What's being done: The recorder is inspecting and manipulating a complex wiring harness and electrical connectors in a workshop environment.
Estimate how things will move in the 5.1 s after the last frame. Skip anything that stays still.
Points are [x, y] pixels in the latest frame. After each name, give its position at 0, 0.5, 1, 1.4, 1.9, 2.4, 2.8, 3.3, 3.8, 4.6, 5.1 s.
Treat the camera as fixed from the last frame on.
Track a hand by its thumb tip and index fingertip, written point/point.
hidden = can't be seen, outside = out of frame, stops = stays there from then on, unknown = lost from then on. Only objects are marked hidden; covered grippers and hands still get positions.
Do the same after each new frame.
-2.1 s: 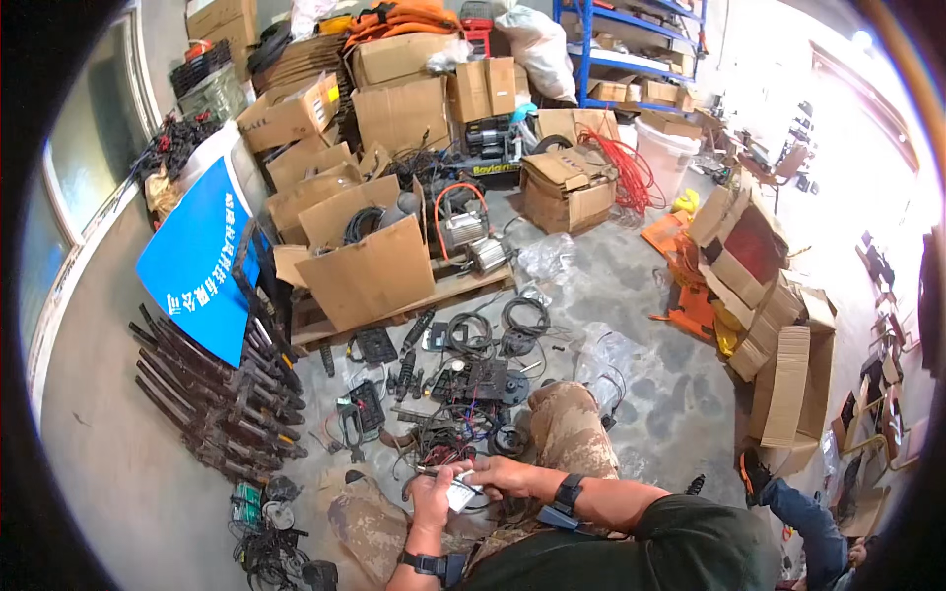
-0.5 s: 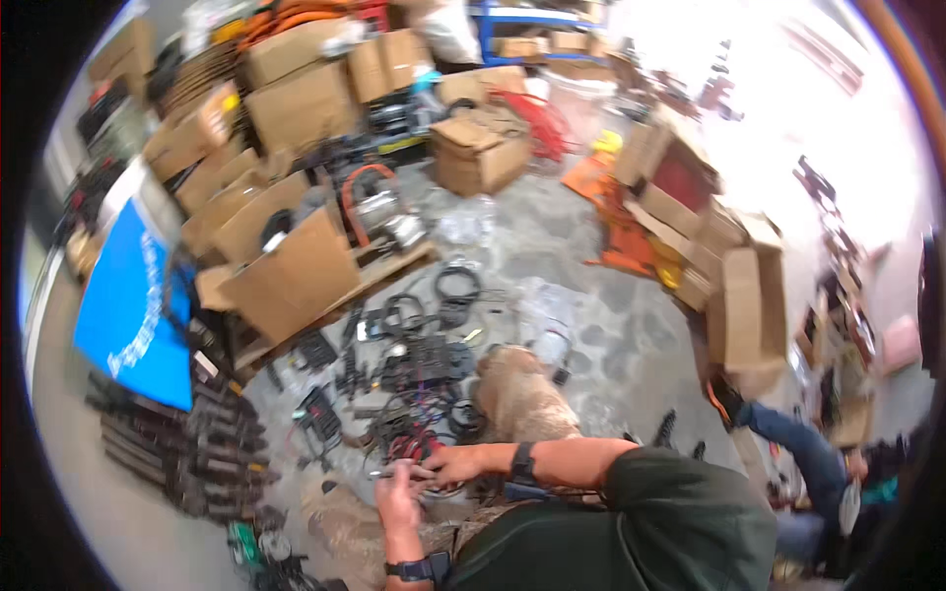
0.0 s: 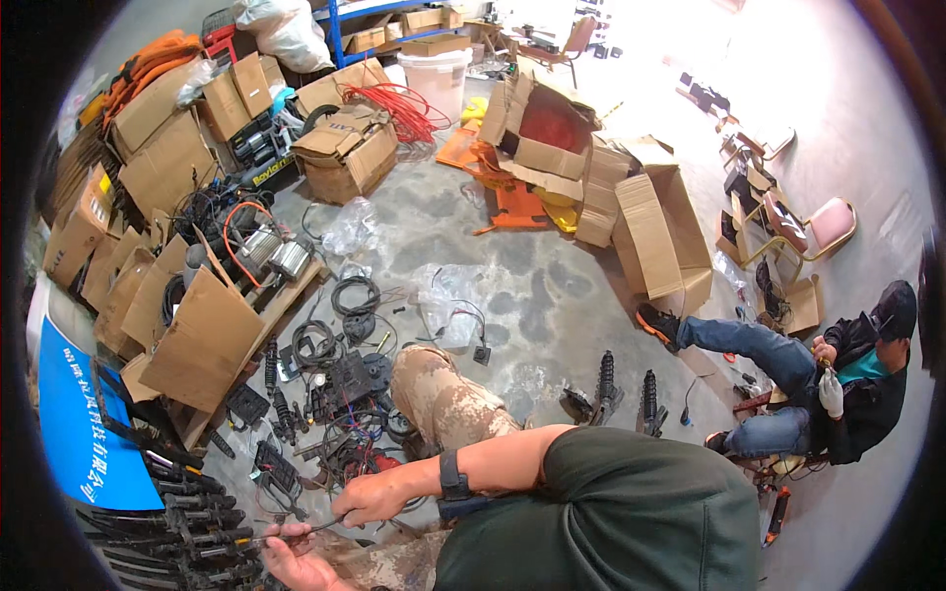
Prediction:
black USB cable: [313, 529] [318, 547] [331, 582] [315, 568] [313, 564] [323, 559] [323, 541] [333, 532] [334, 534] [339, 524] [343, 525]
left hand: [270, 541]/[280, 520] outside/[228, 576] unknown
right hand: [353, 526]/[351, 519] [393, 520]/[387, 516] [413, 460]/[415, 451] [389, 439]/[390, 447] [386, 420]/[384, 427] [387, 477]/[355, 457] [365, 540]/[359, 543] [349, 525]/[366, 541] [356, 537]/[365, 531] [346, 513]/[368, 525] [350, 523]/[369, 525]

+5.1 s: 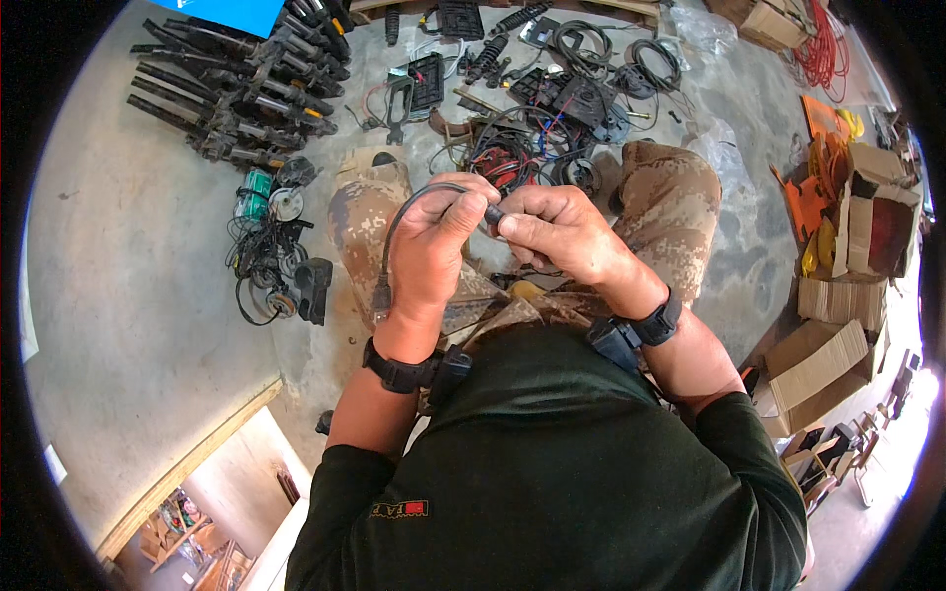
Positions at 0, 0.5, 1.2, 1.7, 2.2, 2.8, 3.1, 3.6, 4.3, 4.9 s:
black USB cable: [489, 213] [475, 204] [380, 250] [397, 255] [425, 213] [340, 253] [337, 249] [439, 233] outside [406, 84]
black wiring harness with multicolored wire ends: hidden hidden hidden hidden hidden hidden hidden hidden [523, 107] [515, 135]
left hand: [479, 198]/[490, 208] [439, 176]/[464, 185] [174, 286]/[188, 270] [246, 226]/[264, 220] [372, 215]/[361, 206] [158, 308]/[160, 308] [162, 290]/[167, 289] [408, 171]/[401, 136] [312, 34]/[316, 39] [403, 44]/[407, 44]
right hand: [502, 221]/[512, 244] [497, 219]/[496, 230] [497, 253]/[500, 253] [496, 258]/[495, 259] [499, 237]/[500, 234] [526, 235]/[532, 230] [531, 233]/[536, 232] [516, 215]/[514, 217] [535, 81]/[536, 70] [528, 147]/[523, 133]

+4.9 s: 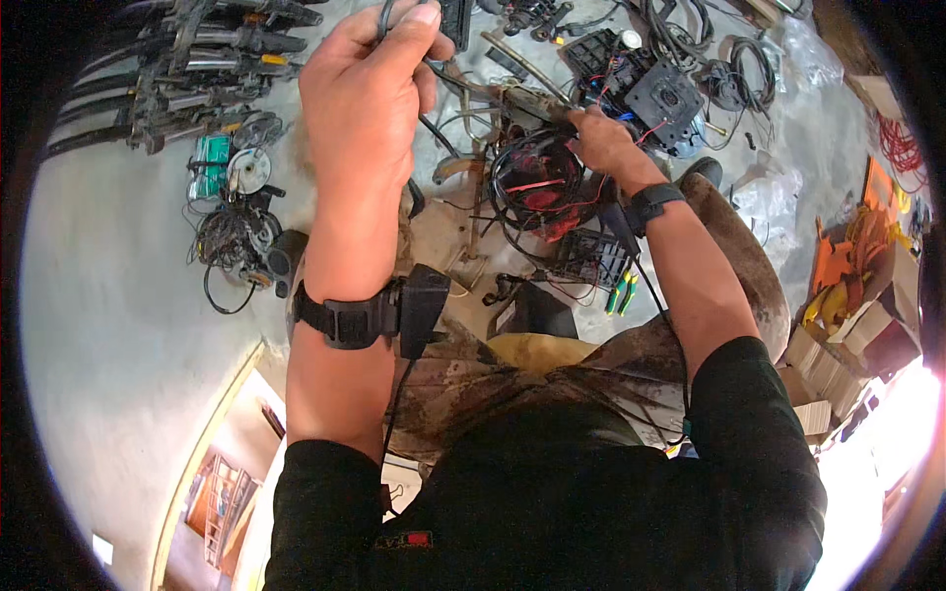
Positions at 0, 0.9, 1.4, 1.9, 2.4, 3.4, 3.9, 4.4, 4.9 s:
black USB cable: [421, 115] hidden hidden hidden hidden hidden [433, 100] stops
black wiring harness with multicolored wire ends: [559, 118] [642, 67] [600, 60] [566, 104] [583, 101] [599, 109] [606, 108] [610, 112] [607, 118]
left hand: [421, 16]/[429, 9] [503, 40]/[483, 21] [520, 54]/[556, 40] [518, 48]/[526, 12] [567, 102]/[566, 46] [571, 106]/[579, 90] [595, 129]/[592, 119] [604, 140]/[597, 122] [604, 143]/[590, 141]
right hand: [574, 143]/[572, 119] [733, 92]/[736, 87] [687, 128]/[700, 123] [658, 146]/[667, 135] [648, 137]/[651, 120] [649, 120]/[639, 110] [652, 108]/[636, 105] [637, 119]/[632, 138] [646, 130]/[641, 112]

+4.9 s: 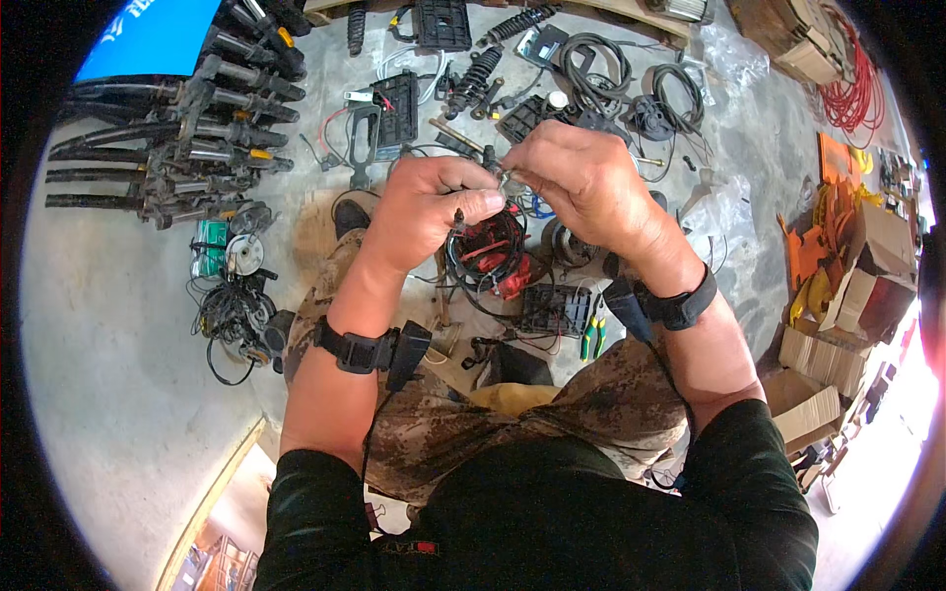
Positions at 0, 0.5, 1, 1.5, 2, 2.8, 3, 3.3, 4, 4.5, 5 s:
left hand: [495, 198]/[490, 199] [498, 197]/[492, 186] [489, 191]/[485, 178] [491, 190]/[485, 182] unknown
right hand: [525, 178]/[515, 166] [519, 169]/[521, 191] [509, 207]/[513, 202] [527, 176]/[536, 165] [519, 158]/[527, 180] [523, 183]/[526, 174] [528, 180]/[537, 167] [530, 177]/[534, 165] [512, 170]/[531, 194] [529, 184]/[533, 174] [524, 137]/[544, 193]

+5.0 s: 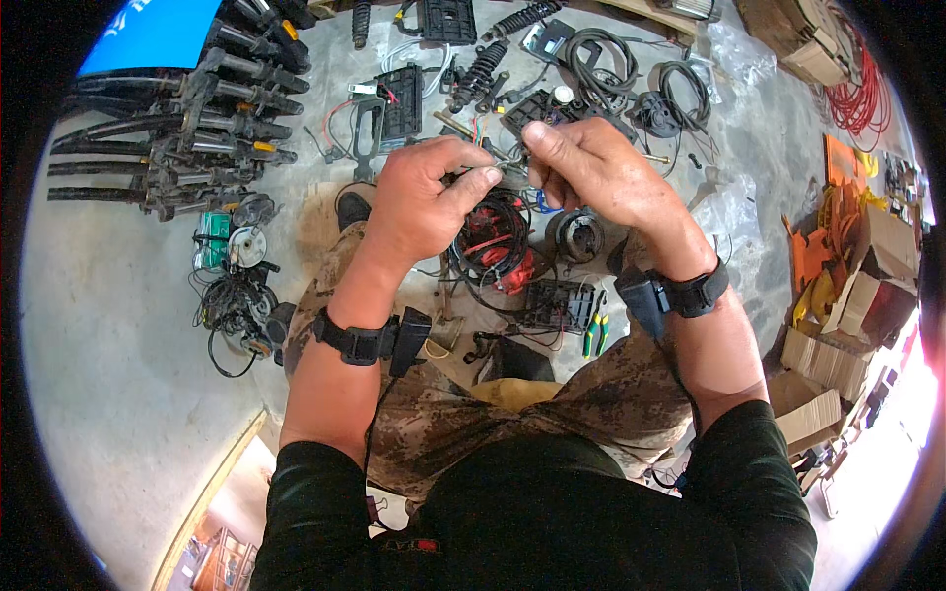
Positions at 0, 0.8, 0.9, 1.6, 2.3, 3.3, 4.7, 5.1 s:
right hand: [529, 129]/[549, 185] [532, 160]/[542, 161] [533, 160]/[541, 160] [521, 154]/[541, 172] [530, 168]/[532, 156] [512, 170]/[517, 169] [516, 162]/[524, 167] [511, 160]/[519, 170]

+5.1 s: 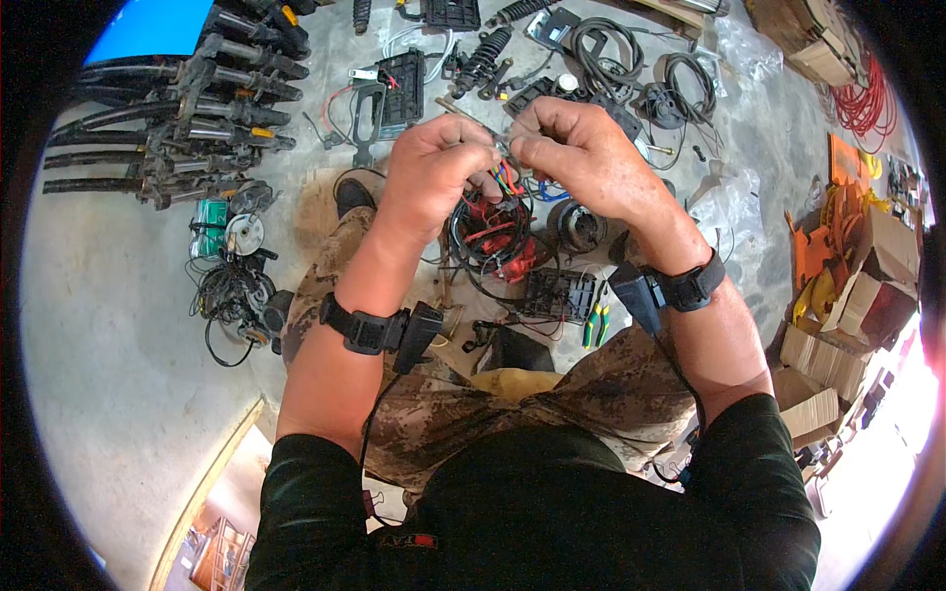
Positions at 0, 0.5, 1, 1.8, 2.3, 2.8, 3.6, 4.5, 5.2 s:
black wiring harness with multicolored wire ends: [504, 165] [505, 165] [502, 162] [503, 163] [511, 161] [501, 159] [516, 149] [522, 144] [524, 142]
left hand: [490, 152]/[492, 153] [493, 159]/[498, 162] [495, 155]/[499, 161] [499, 143]/[501, 143] [513, 159]/[509, 162] [497, 141]/[502, 150] [507, 145]/[509, 145] [510, 151]/[518, 141] [510, 158]/[507, 144]
right hand: [516, 146]/[524, 156] [517, 148]/[528, 163] [518, 149]/[523, 156] [520, 143]/[527, 153] [526, 134]/[528, 139] [522, 141]/[520, 145] [529, 126]/[530, 130] [552, 97]/[548, 103] [536, 118]/[528, 108]

